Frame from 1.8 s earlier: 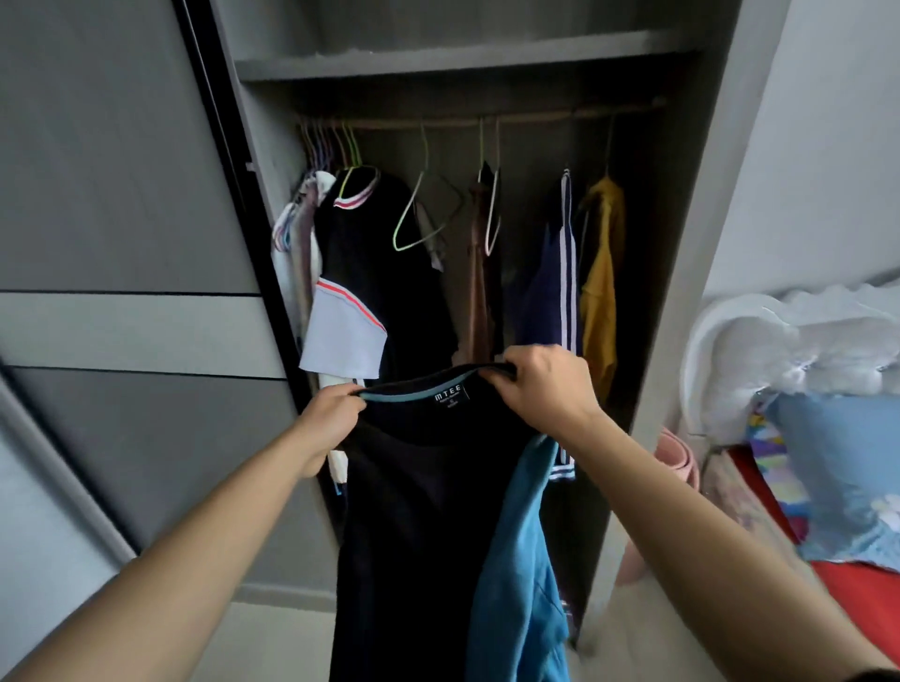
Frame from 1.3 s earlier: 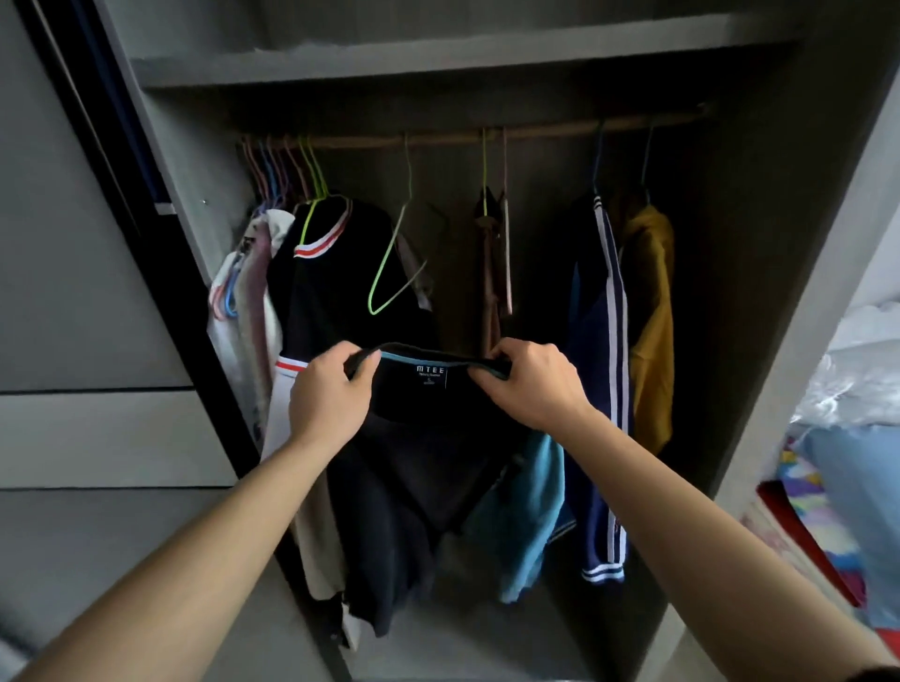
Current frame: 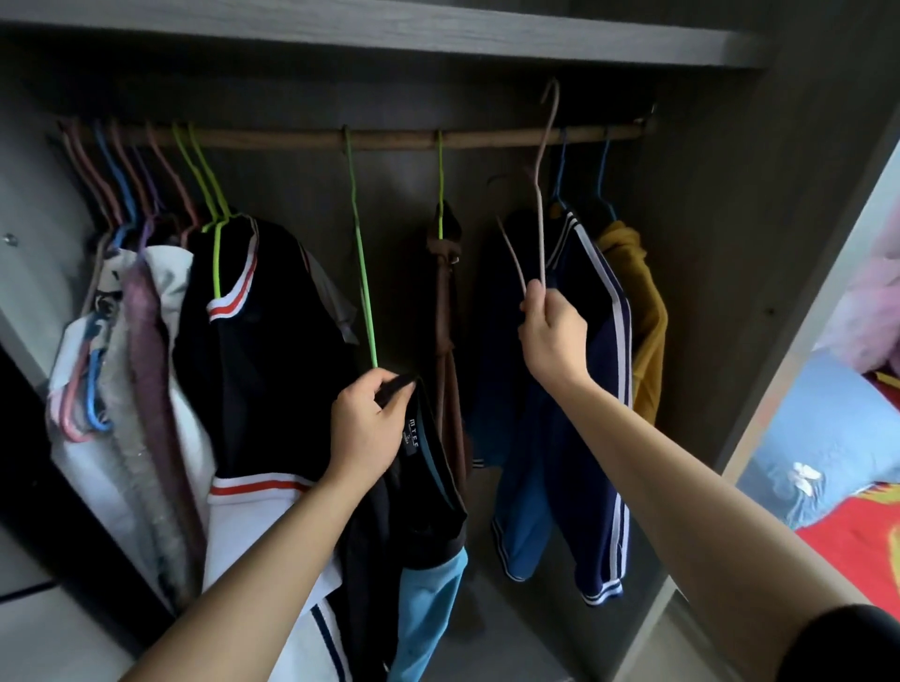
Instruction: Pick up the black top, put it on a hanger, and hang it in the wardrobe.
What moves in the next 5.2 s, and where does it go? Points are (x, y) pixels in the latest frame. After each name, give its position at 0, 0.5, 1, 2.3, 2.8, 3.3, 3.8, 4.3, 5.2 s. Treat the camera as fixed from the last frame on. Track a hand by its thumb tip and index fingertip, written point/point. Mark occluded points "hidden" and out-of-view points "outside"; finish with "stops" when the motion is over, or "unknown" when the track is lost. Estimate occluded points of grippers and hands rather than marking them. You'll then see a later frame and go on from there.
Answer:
black top with blue sleeve: (408, 541) (527, 600) outside (627, 681) (577, 640) (614, 648) (603, 631) (599, 677) (576, 618)
pink clothes hanger: (534, 232) (581, 331) (701, 453) (747, 612) outside (751, 667) (666, 550) (636, 531) (563, 478)
left hand: (411, 381)/(408, 392) (543, 424)/(539, 391) (653, 433)/(655, 471) (556, 483)/(551, 510) (563, 458)/(551, 457) (633, 457)/(642, 449) (549, 450)/(545, 463) (656, 484)/(629, 492) (567, 439)/(544, 449)
right hand: (536, 281)/(521, 312) (678, 442)/(657, 489) (759, 488)/(733, 466) (724, 524)/(695, 533) (809, 600)/(784, 640) (711, 536)/(681, 592) (732, 540)/(703, 562) (688, 523)/(677, 522) (715, 593)/(706, 585)

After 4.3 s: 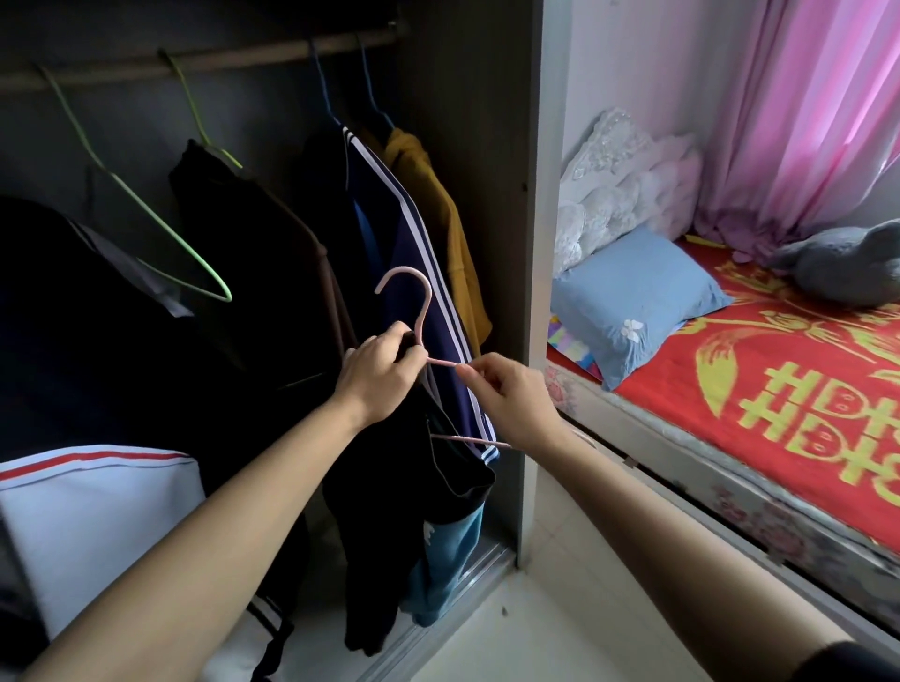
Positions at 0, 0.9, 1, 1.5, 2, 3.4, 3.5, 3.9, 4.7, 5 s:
black top with blue sleeve: (408, 499) (405, 472) (414, 475) (455, 473) (437, 456) (410, 410) (396, 374) (339, 278) (331, 299) (328, 318)
pink clothes hanger: (426, 387) (374, 368) (387, 371) (426, 371) (443, 334) (318, 241) (304, 211) (265, 112) (269, 126) (259, 128)
left hand: (426, 343)/(416, 359) (368, 334)/(351, 348) (389, 339)/(368, 352) (408, 370)/(415, 356) (403, 339)/(389, 337) (285, 272)/(278, 257) (277, 256)/(269, 243) (224, 174)/(185, 95) (221, 168)/(164, 67) (224, 174)/(179, 121)
right hand: (459, 366)/(460, 371) (508, 416)/(508, 416) (501, 407)/(494, 401) (492, 361)/(498, 360) (509, 318)/(512, 319) (389, 233)/(405, 263) (371, 208)/(385, 237) (304, 112)/(321, 129) (290, 153)/(290, 154) (292, 173)/(302, 187)

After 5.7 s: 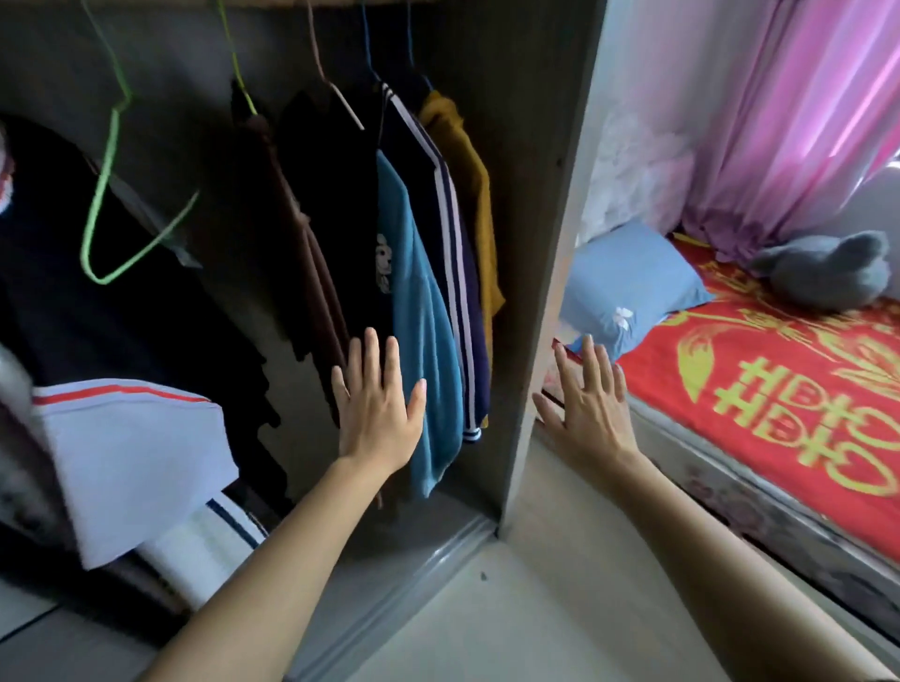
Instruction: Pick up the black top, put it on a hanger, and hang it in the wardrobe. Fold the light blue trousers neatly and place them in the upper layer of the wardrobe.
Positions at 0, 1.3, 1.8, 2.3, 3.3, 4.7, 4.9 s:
left hand: (420, 380)/(387, 343) outside outside outside outside outside outside
right hand: (540, 390)/(562, 348) outside outside outside outside outside outside

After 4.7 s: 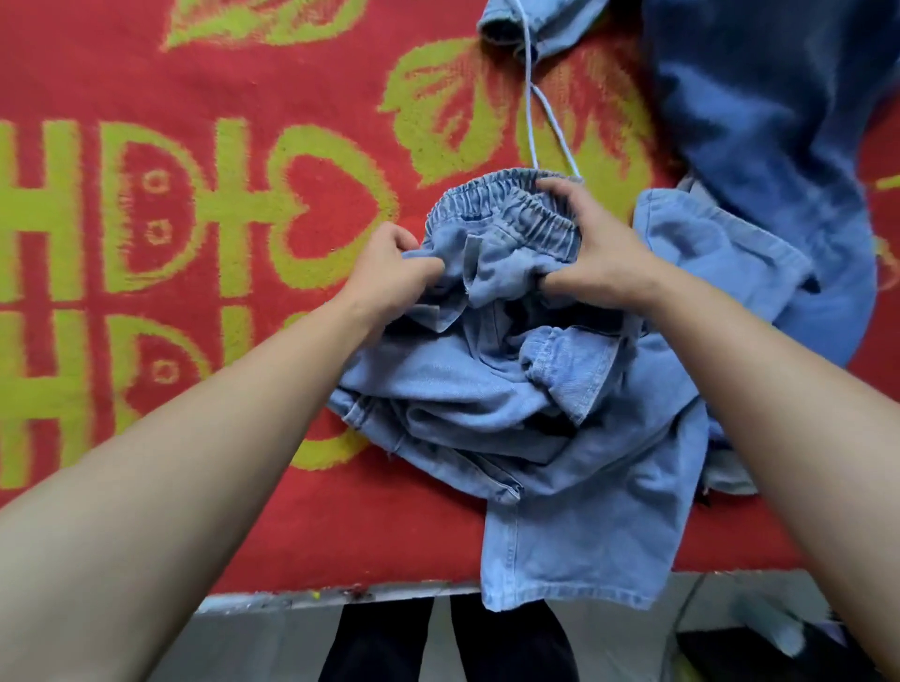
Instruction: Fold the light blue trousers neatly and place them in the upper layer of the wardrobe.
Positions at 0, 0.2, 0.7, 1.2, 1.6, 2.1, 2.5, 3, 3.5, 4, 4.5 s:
light blue cargo trousers: (541, 373) (538, 374) (657, 472) hidden hidden hidden hidden hidden hidden hidden hidden
left hand: (433, 270)/(424, 249) (485, 259)/(468, 244) (35, 48)/outside unknown
right hand: (537, 285)/(537, 185) (545, 337)/(554, 229) outside unknown

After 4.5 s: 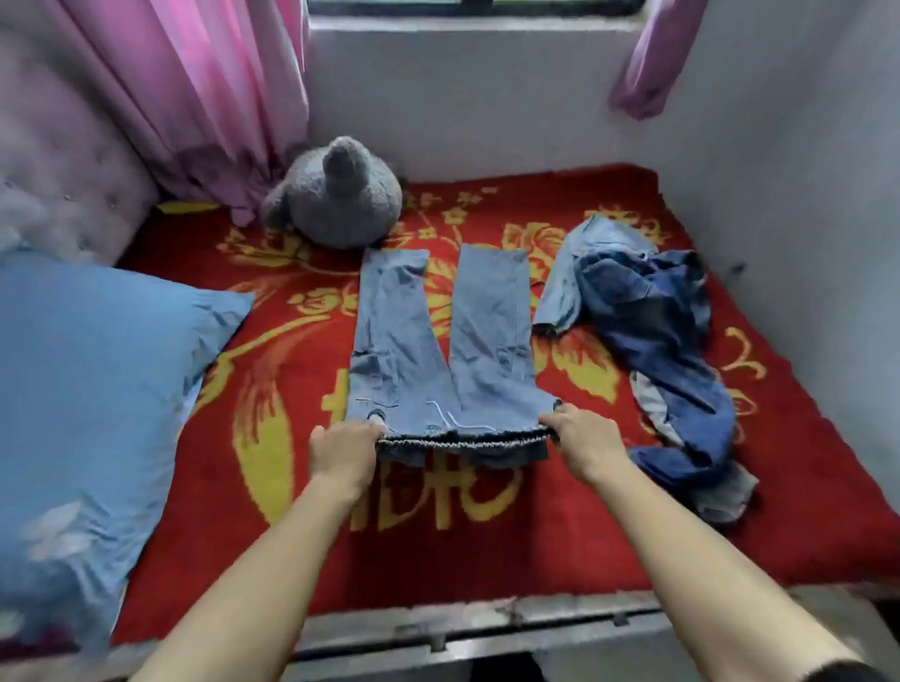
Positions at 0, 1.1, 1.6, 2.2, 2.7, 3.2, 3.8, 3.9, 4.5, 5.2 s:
light blue cargo trousers: (447, 366) (450, 488) (448, 494) (453, 493) (446, 481) (452, 449) (400, 476) (397, 479) (404, 480) (396, 463)
left hand: (370, 437)/(384, 428) (407, 610)/(384, 614) (407, 592)/(404, 562) (461, 504)/(427, 485) (551, 573)/(541, 570) (502, 553)/(501, 546) (348, 555)/(342, 558) (342, 558)/(339, 561) (373, 591)/(365, 600) (349, 524)/(340, 539)
right hand: (554, 431)/(539, 426) (528, 619)/(527, 609) (528, 563)/(524, 551) (512, 503)/(524, 470) (542, 473)/(546, 488) (512, 450)/(512, 456) (365, 454)/(367, 442) (363, 460)/(364, 445) (364, 485)/(365, 462) (353, 419)/(359, 413)

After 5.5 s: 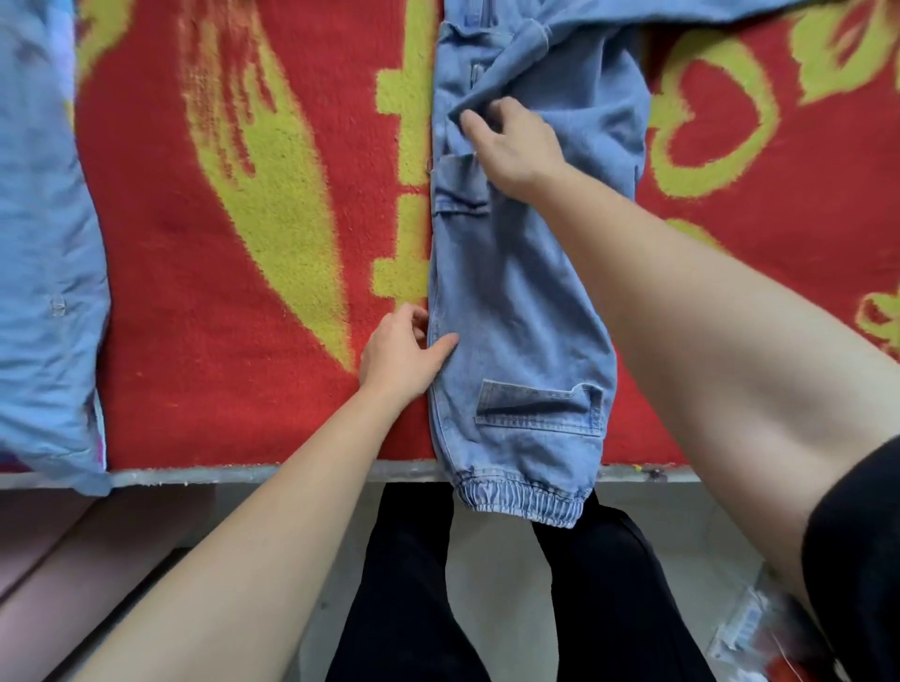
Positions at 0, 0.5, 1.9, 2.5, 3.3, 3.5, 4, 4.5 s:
light blue cargo trousers: (534, 225) (548, 151) (538, 45) (536, 124) (539, 195) (537, 227) (570, 335) (598, 314)
left hand: (454, 332)/(429, 322) (554, 62)/outside outside outside (477, 347)/(445, 345) (480, 381)/(447, 386) (492, 534)/(481, 519) (510, 497)/(507, 485)
right hand: (465, 113)/(481, 121) outside/(701, 25) outside (550, 29)/outside (549, 384)/(575, 340) (569, 401)/(614, 367) (583, 560)/(563, 532) (658, 477)/(626, 463)

